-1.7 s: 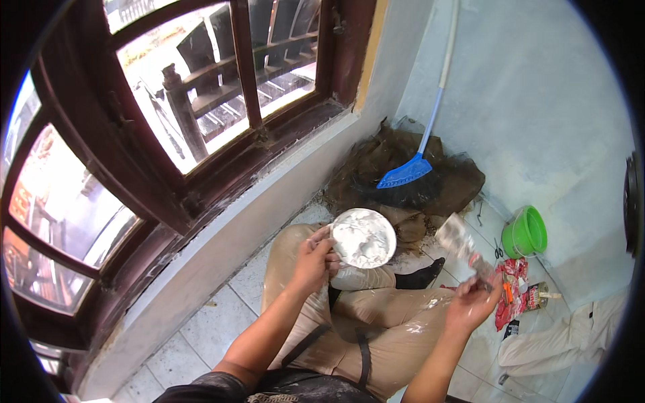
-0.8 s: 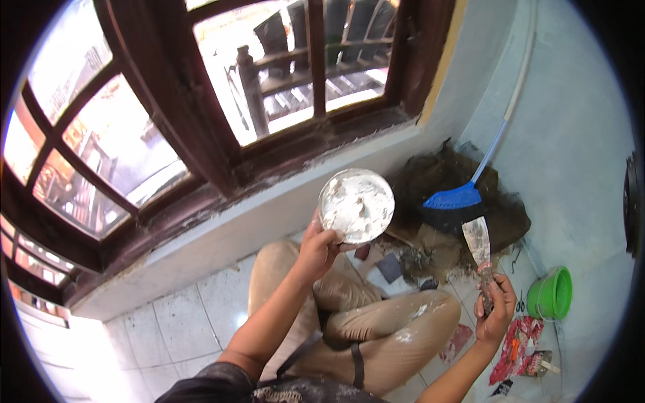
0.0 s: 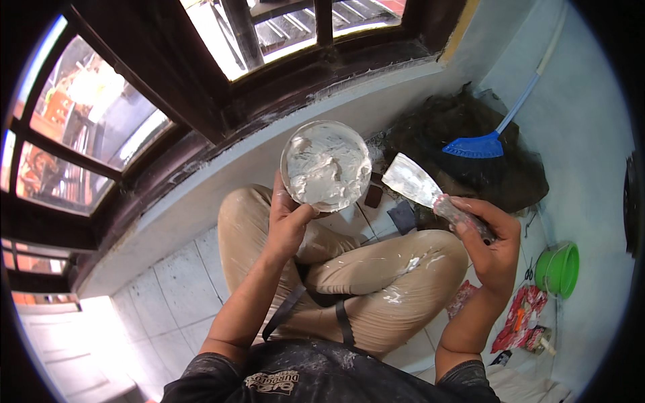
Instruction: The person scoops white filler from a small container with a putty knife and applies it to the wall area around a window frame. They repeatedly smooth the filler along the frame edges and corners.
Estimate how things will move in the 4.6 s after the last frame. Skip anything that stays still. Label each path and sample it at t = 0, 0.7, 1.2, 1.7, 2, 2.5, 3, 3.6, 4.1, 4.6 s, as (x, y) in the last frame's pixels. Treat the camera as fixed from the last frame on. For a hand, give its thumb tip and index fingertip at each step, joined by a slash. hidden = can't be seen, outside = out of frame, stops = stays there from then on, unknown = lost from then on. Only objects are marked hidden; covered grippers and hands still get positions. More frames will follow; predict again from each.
small round container of white filler: (326, 166) (352, 166) (338, 185) (319, 180) (324, 181) (321, 181) (319, 182) (321, 184) (321, 183) (342, 190)
putty knife: (436, 200) (410, 196) (376, 170) (338, 126) (353, 108) (344, 93) (324, 116) (346, 121) (347, 116) (319, 108)
left hand: (317, 206)/(299, 158) (332, 211)/(321, 155) (329, 213)/(319, 175) (315, 203)/(303, 175) (317, 205)/(309, 175) (314, 203)/(308, 175) (313, 206)/(308, 177) (313, 205)/(308, 178) (311, 205)/(309, 177) (312, 203)/(310, 191)
right hand: (462, 227)/(457, 203) (422, 222)/(422, 204) (387, 198)/(390, 176) (352, 131)/(351, 125) (367, 101)/(362, 104) (348, 85)/(364, 92) (326, 124)/(335, 124) (348, 127)/(356, 129) (347, 127)/(356, 124) (294, 133)/(313, 117)

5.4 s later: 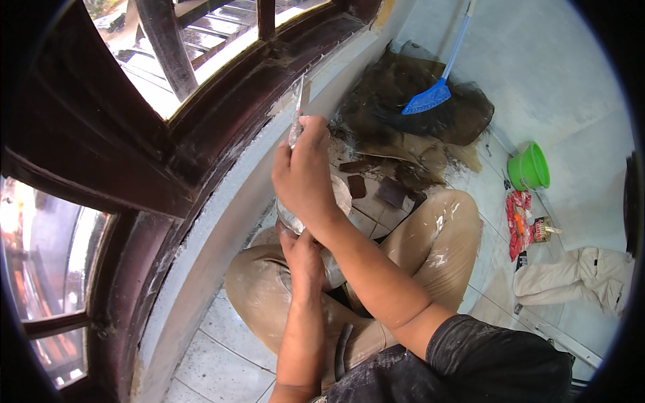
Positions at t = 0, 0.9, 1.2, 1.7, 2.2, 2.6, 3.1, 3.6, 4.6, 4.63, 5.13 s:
small round container of white filler: (338, 195) (291, 216) (321, 200) (292, 208) (328, 199) (335, 194) (315, 200) (326, 199) (314, 202) stops
putty knife: (297, 119) (296, 112) (272, 147) (302, 114) (274, 146) (280, 142) (251, 170) (270, 149) (253, 177) (255, 177) (260, 165)
left hand: (312, 220)/(296, 205) (311, 228)/(292, 207) (310, 227)/(291, 210) (310, 226)/(290, 206) (307, 216)/(295, 206) (309, 213)/(296, 202) (309, 229)/(302, 217) (308, 212)/(297, 200) (310, 225)/(303, 215) (311, 225)/(304, 216) (312, 228)/(308, 220)
right hand: (285, 145)/(301, 121) (283, 146)/(296, 130) (258, 192)/(269, 166) (297, 148)/(309, 127) (263, 190)/(273, 164) (280, 184)/(290, 158) (240, 222)/(246, 200) (267, 191)/(279, 167) (251, 227)/(261, 194) (252, 231)/(262, 198) (251, 212)/(260, 185)

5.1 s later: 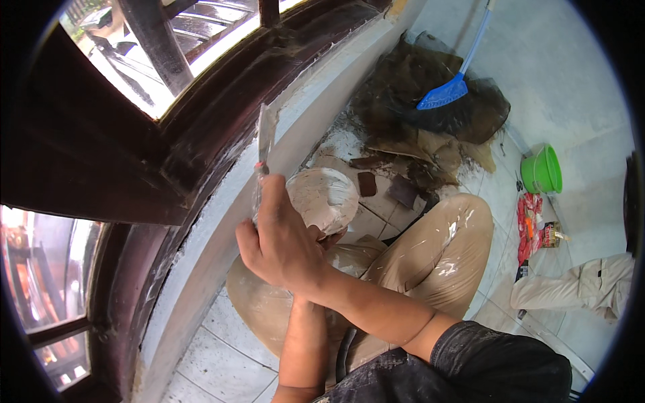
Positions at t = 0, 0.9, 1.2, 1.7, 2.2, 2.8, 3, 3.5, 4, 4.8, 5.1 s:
small round container of white filler: (324, 200) (323, 202) (326, 203) (341, 202) (332, 201) (320, 202) (315, 203) (317, 202) (306, 203) (318, 200) (315, 201)
putty knife: (262, 165) (264, 167) (270, 162) (286, 149) (278, 143) (263, 154) (245, 191) (250, 195) (317, 99) (255, 174) (246, 200)
left hand: (319, 230)/(315, 222) (315, 235)/(314, 236) (311, 236)/(313, 236) (312, 228)/(315, 230) (315, 231)/(319, 233) (315, 233)/(322, 232) (314, 238)/(319, 237) (314, 245)/(319, 242) (313, 225)/(296, 203) (311, 228)/(305, 219) (315, 238)/(307, 224)
right hand: (252, 217)/(262, 188) (257, 221)/(268, 186) (259, 215)/(275, 180) (281, 201)/(293, 175) (268, 191)/(281, 166) (243, 202)/(262, 170) (235, 243)/(250, 210) (243, 248)/(258, 215) (313, 128)/(327, 107) (248, 227)/(258, 193) (246, 258)/(253, 216)

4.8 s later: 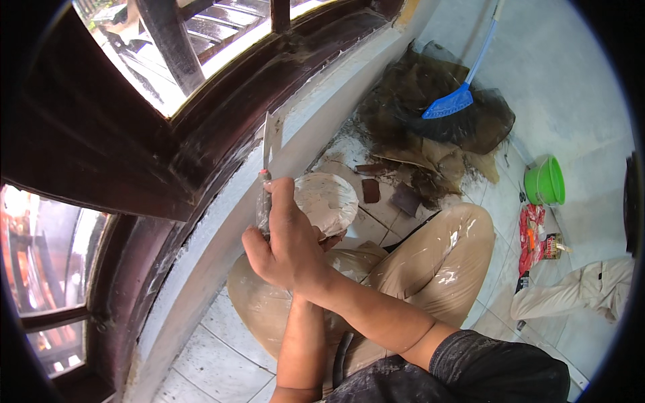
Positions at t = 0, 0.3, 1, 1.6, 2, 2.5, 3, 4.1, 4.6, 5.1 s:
small round container of white filler: (326, 204) (322, 204) (341, 197) (345, 189) (340, 187) (345, 185) (344, 187) (342, 187) stops
putty knife: (266, 173) (256, 198) (393, 244) (396, 231) (454, 207) (395, 31) (329, 54) (226, 153) (380, 130) (416, 231)
left hand: (318, 230)/(312, 221) (320, 240)/(314, 226) (329, 227)/(318, 193) (327, 227)/(318, 187) (324, 228)/(316, 186) (335, 214)/(317, 180) (337, 213)/(319, 181) (340, 210)/(318, 177) (331, 215)/(315, 182) (318, 218)/(318, 186)
right hand: (256, 225)/(268, 192) (252, 255)/(262, 214) (413, 279)/(400, 254) (420, 251)/(411, 239) (474, 233)/(473, 221) (383, 21)/(402, 26) (313, 49)/(339, 49) (208, 157)/(237, 151) (421, 137)/(413, 119) (438, 263)/(431, 247)

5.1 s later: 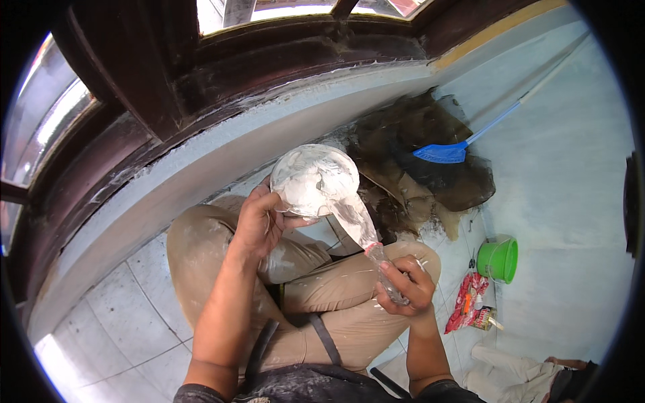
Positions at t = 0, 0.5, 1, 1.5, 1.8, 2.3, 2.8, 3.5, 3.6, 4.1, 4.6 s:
small round container of white filler: (314, 181) (314, 179) (314, 184) (317, 182) (318, 179) (314, 183) (320, 188) (315, 191) (315, 193) (339, 195) (365, 199)
putty knife: (372, 247) (415, 224) (365, 100) (281, 73) (241, 86) (312, 132) (366, 249) (383, 244) (386, 241) (430, 253) (416, 266)
left hand: (284, 198)/(295, 170) (298, 203)/(289, 163) (306, 205)/(294, 168) (312, 204)/(300, 165) (310, 200)/(297, 161) (306, 199)/(294, 160) (295, 200)/(304, 176) (295, 220)/(293, 177) (294, 226)/(291, 179) (324, 243)/(305, 179) (355, 252)/(325, 183)
right hand: (381, 284)/(382, 266) (446, 245)/(435, 229) (359, 88)/(384, 108) (256, 76)/(287, 83) (216, 94)/(245, 96) (355, 108)/(353, 117) (373, 287)/(371, 272) (399, 267)/(389, 253) (393, 267)/(393, 250) (435, 275)/(439, 256) (426, 284)/(423, 264)

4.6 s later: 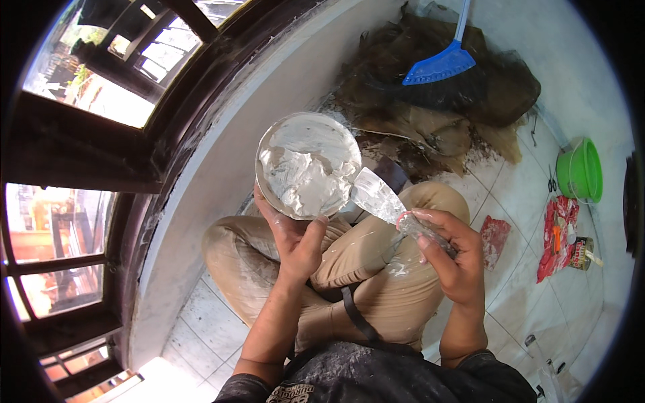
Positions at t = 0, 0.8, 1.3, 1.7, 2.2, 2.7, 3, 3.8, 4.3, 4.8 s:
small round container of white filler: (308, 165) (330, 154) (299, 51) (300, 62) (297, 120) (307, 123) stops
putty knife: (402, 218) (413, 115) (399, 110) (415, 32) outside outside outside outside outside outside
left hand: (320, 219)/(258, 170) (331, 196)/(299, 149) (296, 87)/(268, 49) (292, 90)/(277, 60) (286, 156)/(273, 118) (294, 160)/(280, 119) stops
right hand: (422, 239)/(416, 213) (423, 156)/(425, 122) (421, 137)/(415, 110) (437, 55)/(416, 45) outside (369, 14)/(375, 3) (371, 5)/outside (369, 8)/outside (376, 9)/(382, 3) (376, 10)/(384, 3)

